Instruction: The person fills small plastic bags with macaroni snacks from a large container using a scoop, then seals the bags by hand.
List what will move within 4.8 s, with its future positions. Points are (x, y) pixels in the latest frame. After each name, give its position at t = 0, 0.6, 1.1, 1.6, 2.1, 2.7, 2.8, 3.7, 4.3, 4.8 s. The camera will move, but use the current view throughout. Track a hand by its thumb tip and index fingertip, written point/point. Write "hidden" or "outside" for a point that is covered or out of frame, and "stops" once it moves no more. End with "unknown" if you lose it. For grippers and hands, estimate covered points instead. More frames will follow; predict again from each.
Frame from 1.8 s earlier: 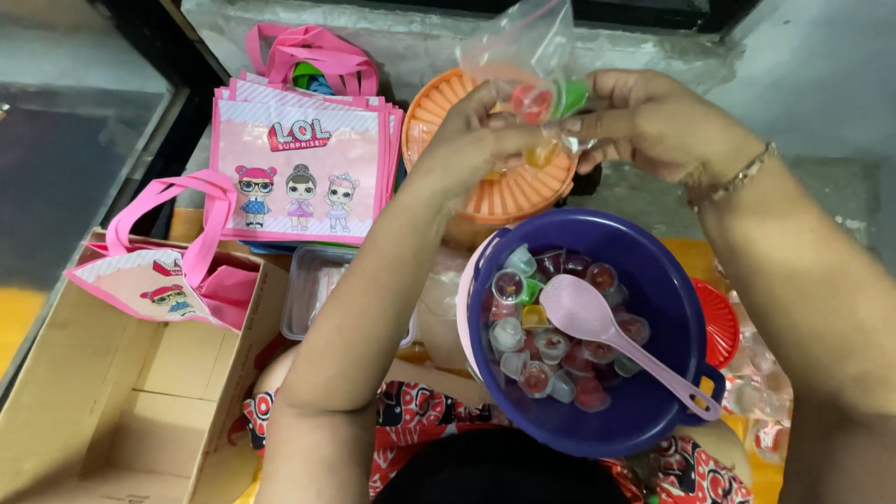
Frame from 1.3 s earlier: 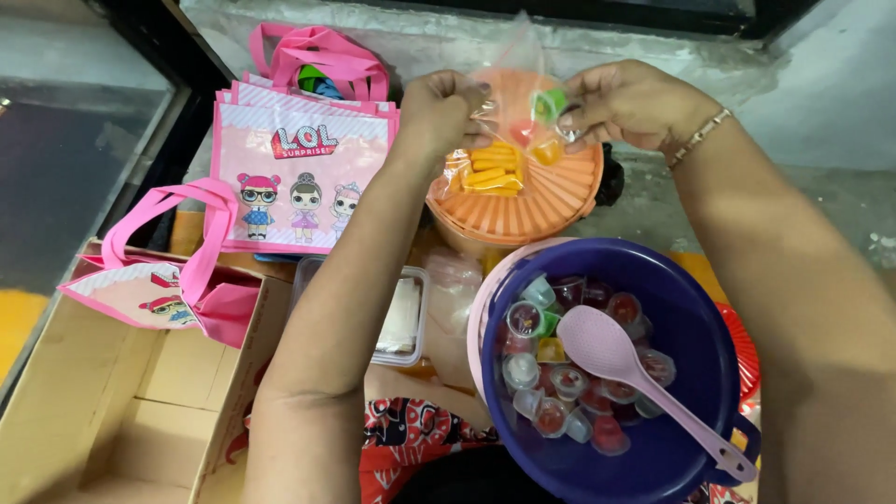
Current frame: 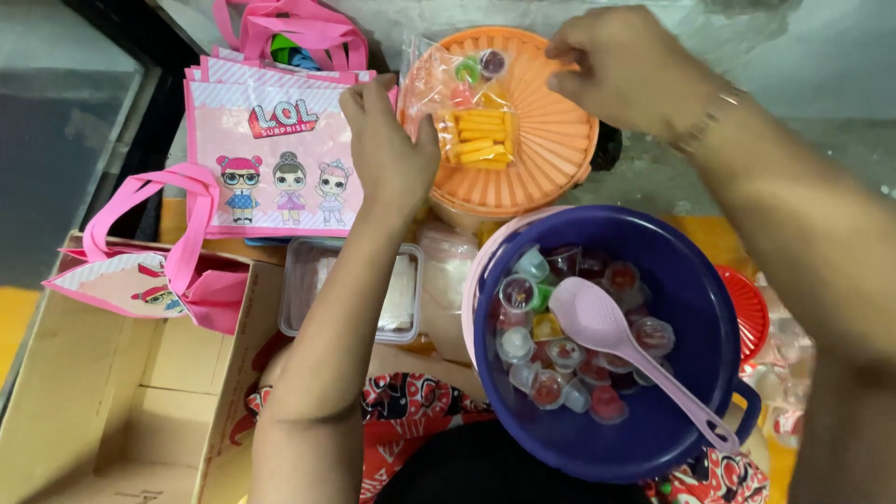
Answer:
purple basin of jelly cups: (608, 343) (608, 321) (601, 312) (711, 231) (748, 144) (662, 159) (659, 165) (657, 190) stops
pink plastic scoop: (627, 350) (631, 332) (756, 333) outside (887, 174) (751, 176) (744, 180) (765, 248) (571, 386) (565, 384)
left hand: (425, 119)/(396, 84) (520, 322)/(513, 307) (505, 345)/(515, 336) (587, 324)/(590, 264) (511, 339)/(516, 321) (481, 338)/(485, 325) (483, 337)/(486, 326) (325, 306)/(334, 328) (355, 277)/(332, 251) (328, 272)/(322, 263)
right hand: (558, 78)/(553, 51) (642, 361)/(663, 351) (719, 355)/(745, 370) (840, 326)/(843, 344) (810, 196)/(824, 206) (718, 185)/(729, 194) (725, 192)/(727, 198) (728, 268)/(721, 257) (587, 403)/(589, 403) (592, 402)/(589, 396)

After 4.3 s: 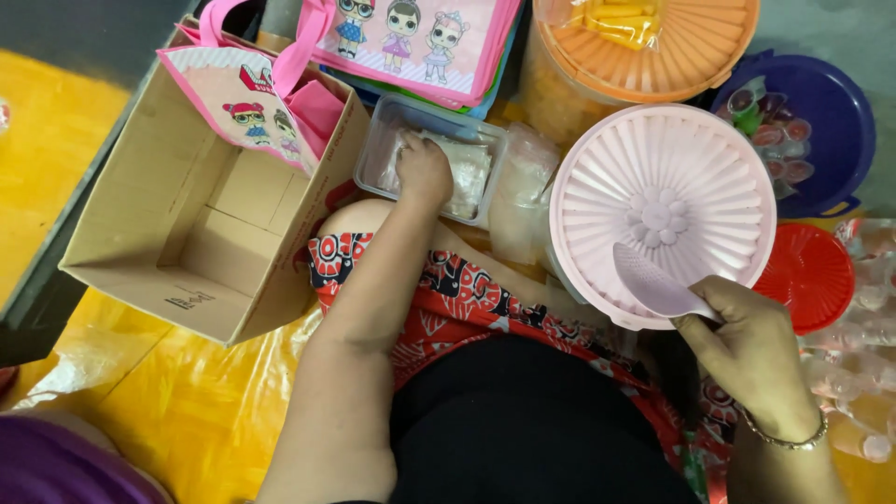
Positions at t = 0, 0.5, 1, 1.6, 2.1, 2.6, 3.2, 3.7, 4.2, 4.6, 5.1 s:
pink plastic scoop: (669, 291) (662, 289) (657, 286) (684, 282) (674, 246) (740, 304) (677, 267) (686, 244) (662, 251) (664, 244) (669, 269)
small clear plastic bag for macaroni: hidden (439, 172) (442, 154) (441, 126) (609, 306) (663, 338) (642, 293) (654, 302) (641, 300) (640, 290) (650, 308)
left hand: (435, 175)/(419, 143) (418, 158)/(412, 149) (430, 147)/(414, 147) (447, 127)/(446, 149) (611, 266)/(624, 251) (631, 307)/(637, 315) (653, 280)/(644, 263) (658, 254)/(660, 257) (647, 270)/(643, 277) (620, 262)/(610, 274) (679, 365)/(668, 245)
right hand: (681, 312)/(681, 313) (685, 313)/(682, 308) (688, 310)/(687, 305) (705, 307)/(702, 298) (632, 292)/(635, 280) (692, 349)/(711, 265) (641, 276)/(675, 285) (644, 284)/(656, 271) (641, 282)/(651, 279) (682, 278)/(689, 271) (662, 295)/(670, 254)

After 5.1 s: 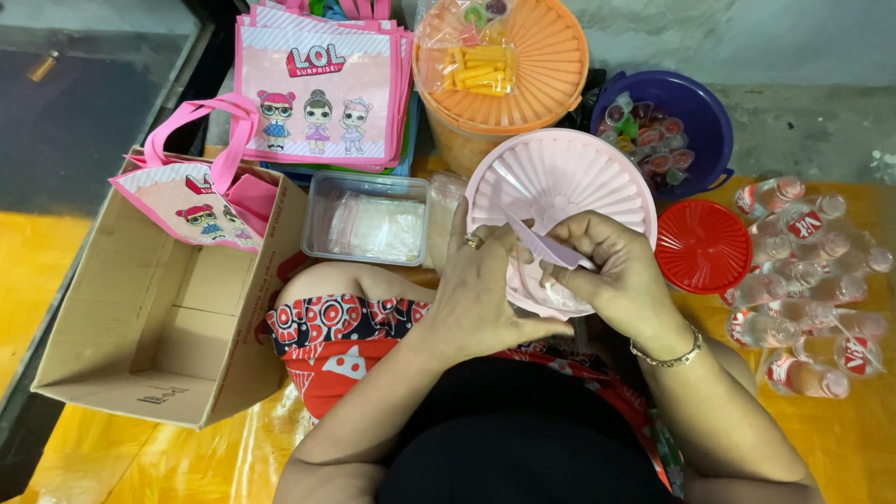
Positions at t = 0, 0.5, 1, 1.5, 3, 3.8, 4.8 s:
pink plastic scoop: (549, 248) (596, 275) (554, 260) (555, 257) (595, 216) (585, 232) (491, 322)
small clear plastic bag for macaroni: (538, 283) (537, 278) (536, 310) (532, 310) (534, 269) (531, 288) (496, 278)
left hand: (570, 324)/(529, 226) (535, 284)/(518, 242) (525, 304)/(539, 273) (534, 280)/(552, 265) (511, 285)/(510, 279) (502, 280)/(501, 291) (519, 307)/(497, 245)
right hand: (550, 271)/(546, 235) (558, 309)/(580, 273) (571, 271)/(574, 266) (560, 272)/(578, 269) (578, 231)/(584, 228) (567, 246)/(570, 243) (496, 311)/(497, 275)

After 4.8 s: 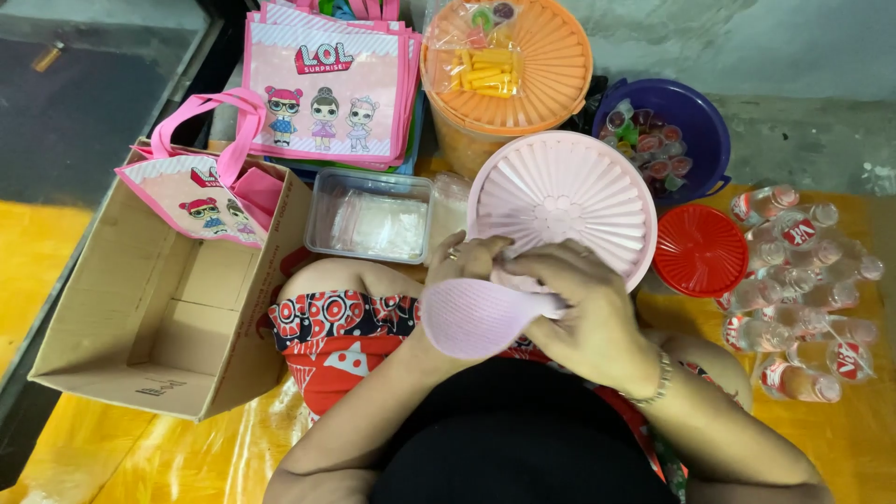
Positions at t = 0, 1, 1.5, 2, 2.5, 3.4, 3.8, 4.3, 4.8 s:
pink plastic scoop: (497, 314) (534, 341) (623, 305) (684, 214) (670, 188) (582, 234) (549, 249) (564, 222) (664, 210)
round pink ribbed lid: (561, 223) (562, 222) (605, 188) (726, 156) (654, 163) (660, 171) stops
small clear plastic bag for macaroni: (501, 272) (434, 289) (415, 295) (438, 325) (490, 324) (500, 304) (493, 299) (492, 276) (560, 227)
left hand: (523, 302)/(503, 240) (454, 305)/(431, 258) (443, 304)/(418, 264) (463, 339)/(441, 292) (512, 345)/(489, 291) (515, 322)/(499, 276) (512, 320)/(494, 272) (506, 296)/(487, 249) (582, 259)/(561, 206)
right hand: (502, 302)/(503, 267) (557, 324)/(558, 312) (616, 282)/(626, 265) (742, 218)/(729, 191) (687, 206)/(687, 178) (600, 244)/(598, 240) (550, 253)/(543, 250) (588, 227)/(581, 213) (715, 220)/(692, 196)

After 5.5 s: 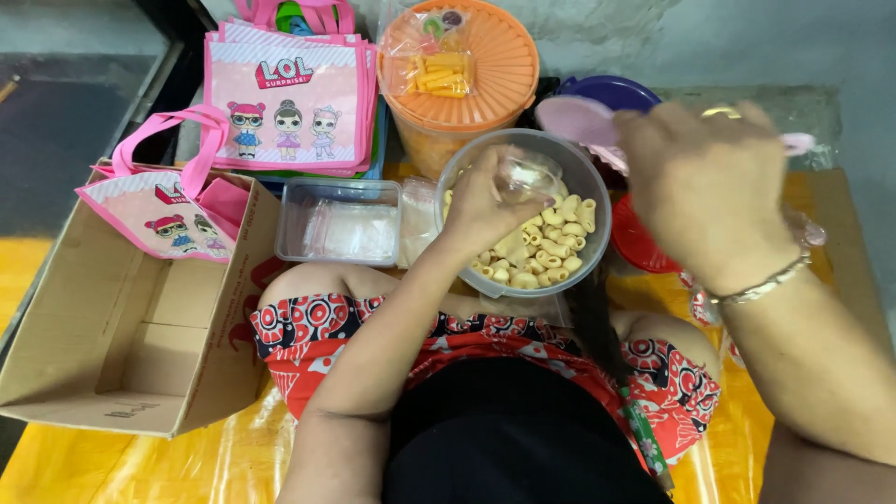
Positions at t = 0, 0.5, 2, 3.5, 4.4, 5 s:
pink plastic scoop: (616, 129) (560, 183) (583, 184) (555, 151) (544, 186) (517, 213)
small clear plastic bag for macaroni: (526, 182) (458, 195) (492, 216) (524, 217) (527, 260) (507, 268)
left hand: (548, 204)/(522, 159) (494, 201)/(452, 152) (519, 245)/(488, 192) (538, 201)/(518, 137) (515, 271)/(535, 239) (507, 304)/(508, 240)
right hand: (638, 120)/(618, 120) (579, 199)/(582, 192) (624, 188)/(602, 176) (571, 184)/(571, 169) (549, 237)/(555, 220) (556, 238)/(544, 226)

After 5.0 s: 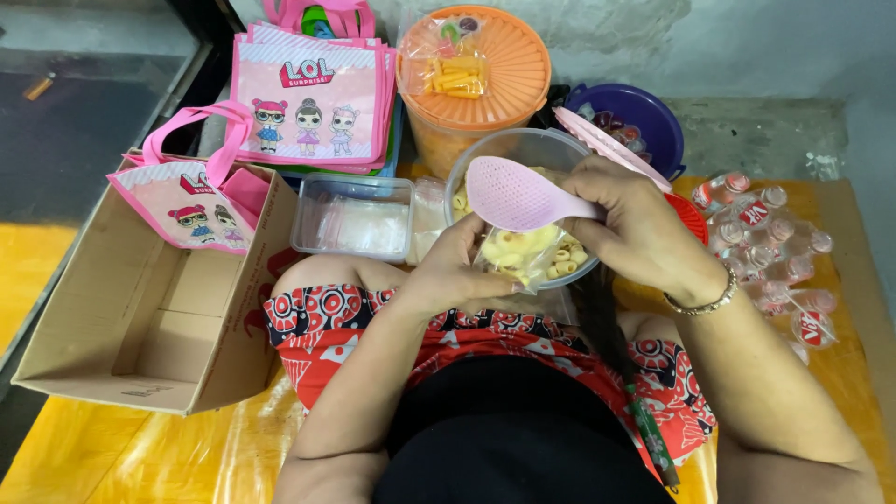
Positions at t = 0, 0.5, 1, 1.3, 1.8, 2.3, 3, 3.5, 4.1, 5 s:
pink plastic scoop: (529, 197) (521, 217) (522, 219) (512, 224) (527, 232) (522, 241) (551, 207) (537, 220) (551, 203) (596, 190)
small clear plastic bag for macaroni: (518, 252) (511, 254) (508, 258) (513, 266) (514, 270) (505, 274) (519, 261) (508, 263) (515, 257) (513, 238)
left hand: (516, 288)/(519, 226) (521, 291)/(516, 217) (509, 269)/(513, 227) (507, 249)/(505, 228) (500, 266)/(504, 218) (496, 261)/(499, 222) (525, 274)/(516, 226) (511, 251)/(495, 219) (491, 241)/(500, 218) (436, 210)/(494, 198)
right hand: (566, 223)/(554, 210) (539, 244)/(534, 221) (549, 240)/(540, 227) (532, 253)/(518, 225) (555, 256)/(542, 240) (535, 276)/(535, 270) (562, 230)/(570, 225) (556, 243)/(553, 235) (570, 234)/(562, 225) (574, 228)/(581, 207)

